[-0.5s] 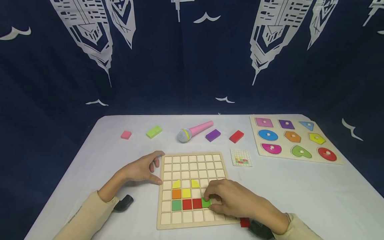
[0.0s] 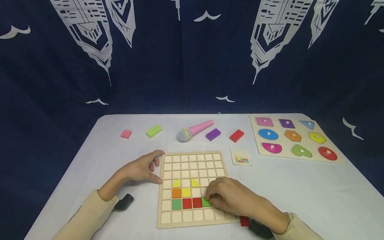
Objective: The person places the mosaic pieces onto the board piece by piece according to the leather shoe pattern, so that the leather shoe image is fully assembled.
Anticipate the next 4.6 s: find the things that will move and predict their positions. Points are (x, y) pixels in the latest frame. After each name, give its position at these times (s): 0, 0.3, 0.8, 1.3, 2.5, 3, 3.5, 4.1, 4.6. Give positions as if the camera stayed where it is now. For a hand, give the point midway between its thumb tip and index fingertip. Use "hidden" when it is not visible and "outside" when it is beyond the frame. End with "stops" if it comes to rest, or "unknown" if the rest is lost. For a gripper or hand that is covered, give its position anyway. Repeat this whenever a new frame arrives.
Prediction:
teal green square tile: (255, 226) (255, 226) (255, 226) (255, 226) (255, 226) (256, 223) (254, 214) (220, 201) (217, 201)
right hand: (212, 203) (212, 207) (212, 204) (208, 204) (250, 221) (259, 228) (256, 220) (226, 205) (222, 206)

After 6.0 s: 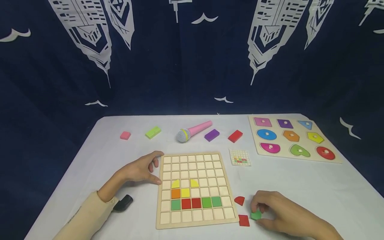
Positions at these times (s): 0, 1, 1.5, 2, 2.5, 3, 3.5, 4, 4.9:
teal green square tile: (256, 215) (194, 192) stops
red square tile: (244, 220) (244, 220) (244, 220) (244, 220) (243, 217) (226, 201) (205, 192) stops
right hand: (256, 220) (200, 196) (208, 203) (238, 218) (245, 224) (229, 206) (209, 195) (210, 194) (233, 198)

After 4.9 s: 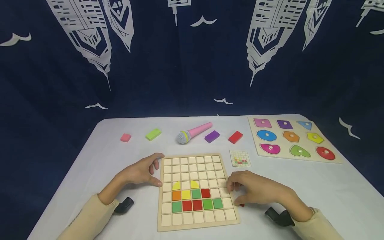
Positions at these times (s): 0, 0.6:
right hand: (234, 199) (243, 202)

